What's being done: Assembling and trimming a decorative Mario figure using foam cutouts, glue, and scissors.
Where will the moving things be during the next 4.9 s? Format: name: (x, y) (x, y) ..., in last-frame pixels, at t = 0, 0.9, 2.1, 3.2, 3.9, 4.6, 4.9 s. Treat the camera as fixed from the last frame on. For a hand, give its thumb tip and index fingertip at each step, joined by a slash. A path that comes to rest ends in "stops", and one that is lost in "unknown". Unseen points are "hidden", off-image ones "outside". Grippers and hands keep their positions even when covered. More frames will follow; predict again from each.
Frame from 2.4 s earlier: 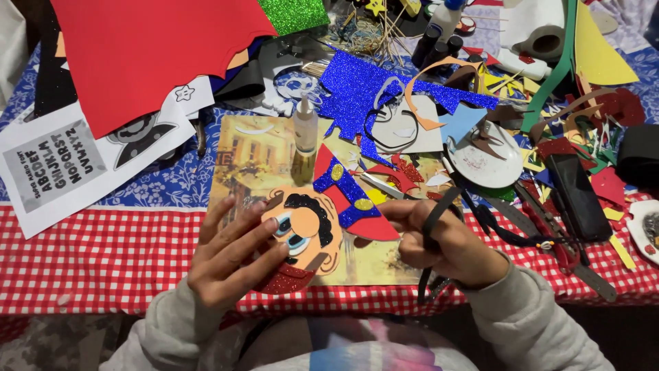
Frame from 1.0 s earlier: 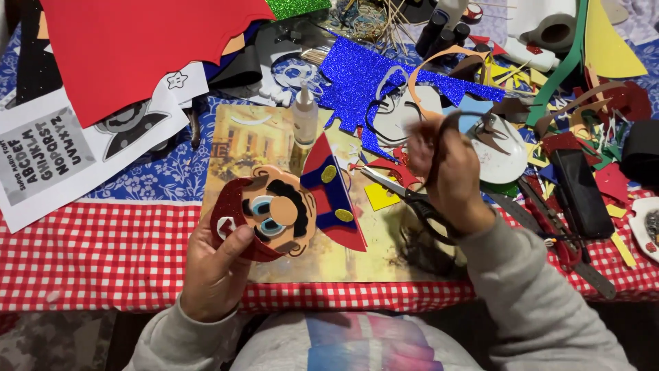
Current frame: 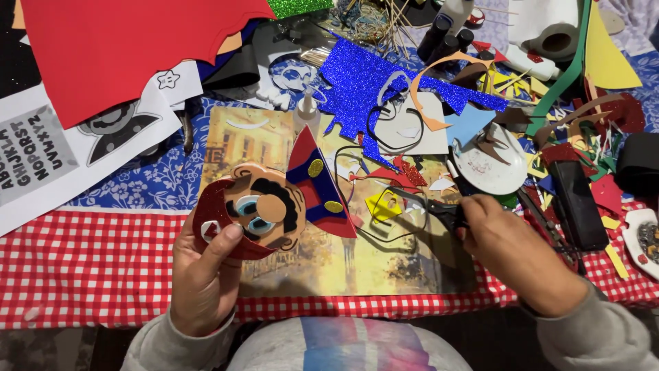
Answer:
foam Mario figure: (276, 206) (283, 208) (288, 211) (300, 219) (300, 219) (306, 225) (306, 226)
black-handled scissors: (441, 211) (379, 268) (379, 262) (384, 263) (383, 264) (390, 270) (388, 268)
left hand: (237, 228)/(233, 193) (240, 233)/(233, 194) (245, 235)/(238, 197) (259, 240)/(257, 200) (259, 241)/(255, 203) (268, 244)/(270, 207) (269, 245)/(270, 205)
right hand: (465, 236)/(461, 197) (373, 302)/(367, 277) (380, 307)/(368, 272) (385, 307)/(370, 277) (367, 306)/(373, 278) (372, 289)/(370, 275) (369, 283)/(370, 275)

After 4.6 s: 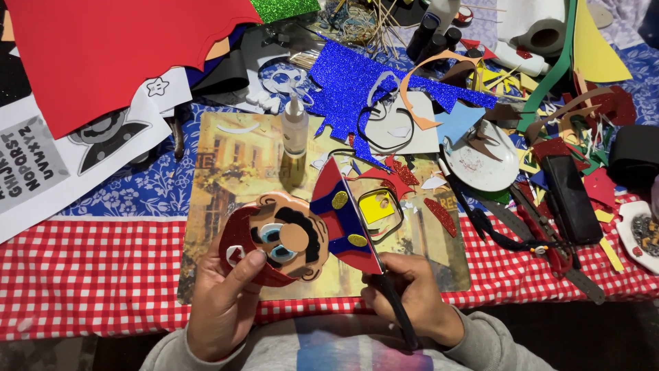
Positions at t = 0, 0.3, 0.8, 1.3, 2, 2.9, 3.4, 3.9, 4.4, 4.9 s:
foam Mario figure: (299, 233) (299, 234) (307, 239) (308, 241) (310, 244) (313, 250) (307, 260) (302, 254) (288, 228) (314, 237)
black-handled scissors: (384, 276) (382, 274) (388, 274) (385, 276) (387, 280) (391, 265) (460, 195) (454, 169) (426, 164) (446, 219)
left hand: (260, 254)/(262, 216) (261, 254)/(262, 213) (269, 257)/(267, 217) (268, 257)/(269, 220) (270, 258)/(272, 221) (272, 260)/(275, 223) (266, 260)/(277, 227) (262, 259)/(272, 220) (250, 245)/(249, 206) (266, 287)/(272, 269)
right hand: (368, 295)/(366, 281) (365, 289)/(365, 280) (368, 289)/(358, 268) (365, 286)/(363, 279) (362, 285)/(358, 275) (369, 284)/(368, 249) (403, 232)/(419, 209) (396, 191)/(423, 180) (395, 187)/(406, 176) (386, 238)/(415, 217)

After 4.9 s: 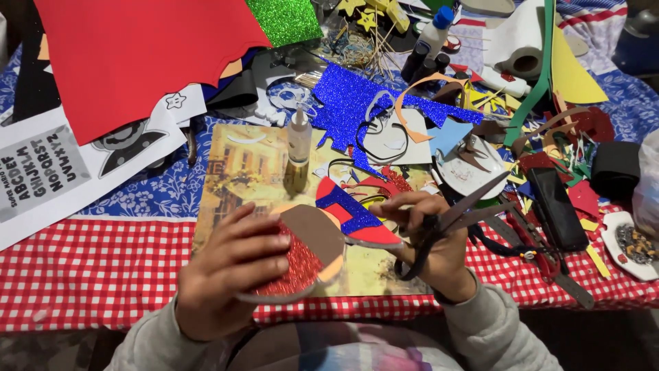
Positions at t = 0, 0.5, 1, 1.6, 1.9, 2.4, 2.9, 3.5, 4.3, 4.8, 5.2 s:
foam Mario figure: (321, 239) (325, 252) (329, 254) (329, 252) (346, 265) (348, 257) (336, 263) (335, 264) (335, 265) (313, 222) (311, 213)
black-handled scissors: (441, 225) (459, 216) (457, 201) (451, 196) (393, 241) (396, 222) (387, 242) (387, 241) (380, 243) (502, 213) (444, 230)
left hand: (278, 283)/(284, 264) (298, 316)/(312, 315) (299, 312)/(315, 312) (297, 311)/(315, 301) (319, 316)/(339, 305) (318, 312)/(337, 301) (318, 302)/(336, 291) (315, 301)/(334, 290) (319, 302)/(335, 287) (278, 230)/(282, 170) (294, 179)/(298, 157)
right hand: (386, 244)/(412, 224) (410, 241)/(421, 212) (411, 227)/(419, 202) (408, 216)/(423, 199) (372, 229)/(388, 207) (375, 210)/(381, 198) (372, 249)/(366, 224) (369, 247)/(360, 221) (369, 247)/(354, 223) (454, 239)/(456, 216) (438, 256)/(450, 220)

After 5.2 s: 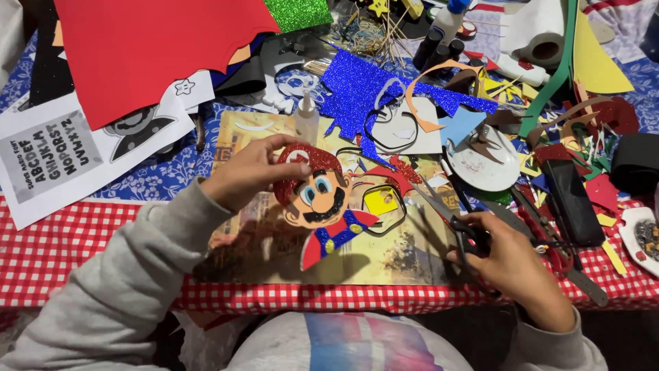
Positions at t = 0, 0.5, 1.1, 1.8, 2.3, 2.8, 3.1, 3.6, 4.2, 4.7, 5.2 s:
foam Mario figure: (321, 204) (297, 190) (321, 226) (351, 174) (347, 172) (351, 199) (352, 218) (355, 222) stops
left hand: (304, 170)/(309, 148) (292, 150)/(295, 151) (333, 182)/(340, 179) (334, 210)/(332, 166) (335, 199)/(337, 168) (340, 200)/(344, 179) (340, 222)/(348, 198) (341, 221)/(354, 200) stops
right hand: (450, 251)/(463, 216) (464, 244)/(475, 216) (419, 225)/(414, 203) (378, 174)/(379, 142) (373, 171)/(370, 141) (378, 187)/(412, 138) (373, 219)/(372, 207) (371, 225)/(365, 214) stops

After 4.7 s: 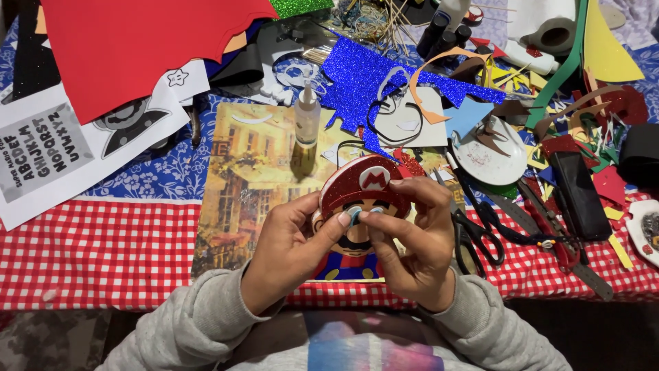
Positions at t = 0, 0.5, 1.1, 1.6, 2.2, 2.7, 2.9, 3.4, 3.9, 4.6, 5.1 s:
foam Mario figure: (358, 223) (358, 223) (358, 223) (356, 222) (355, 222) (345, 201) (342, 195) (301, 163) (283, 192) stops
long thin black foam strip: (347, 145) (347, 145) (347, 145) (347, 145) (347, 145) (347, 145) (347, 145) (347, 145) (347, 145) (365, 197) (357, 212)
left hand: (345, 219)/(358, 202) (345, 219)/(357, 201) (346, 219)/(358, 200) (345, 216)/(357, 200) (345, 215)/(357, 199) (324, 192)/(337, 179) (315, 193)/(316, 165) (179, 232)/(218, 237) (219, 211)/(227, 220) (338, 274)/(332, 266) (346, 265)/(353, 248)
right hand: (373, 229)/(366, 216) (376, 229)/(367, 213) (382, 227)/(369, 211) (376, 232)/(374, 215) (373, 222)/(375, 209) (376, 229)/(370, 183) (370, 225)/(363, 193) (327, 192)/(328, 165) (310, 200)/(321, 183) (362, 238)/(368, 221) (360, 284)/(348, 272)

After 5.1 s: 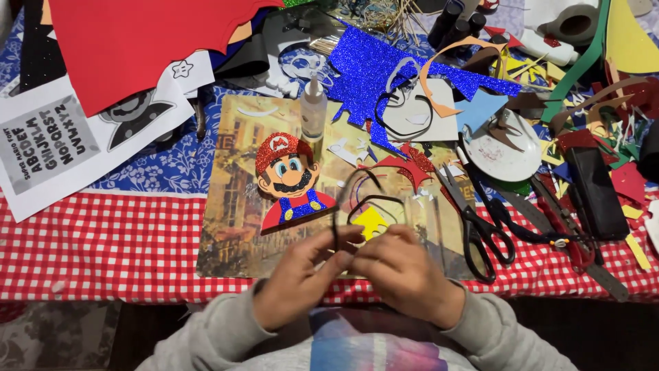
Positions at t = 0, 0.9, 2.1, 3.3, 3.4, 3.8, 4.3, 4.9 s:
foam Mario figure: (289, 181) (289, 181) (293, 179) (281, 193) stops
long thin black foam strip: (362, 201) (330, 185) (446, 179) (446, 211) stops
left hand: (350, 254)/(357, 237) (119, 167)/(159, 178) (293, 224)/(275, 196) (288, 214)/(273, 198) (293, 216)/(272, 200) (295, 218)/(271, 203) (300, 220)/(267, 197) (295, 218)/(265, 201)
right hand: (364, 274)/(352, 262) (456, 181)/(448, 170) (369, 207)/(367, 202) (326, 208)/(334, 208) (326, 208)/(336, 204) (325, 211)/(333, 208) (320, 215)/(331, 213) (317, 218)/(330, 213)

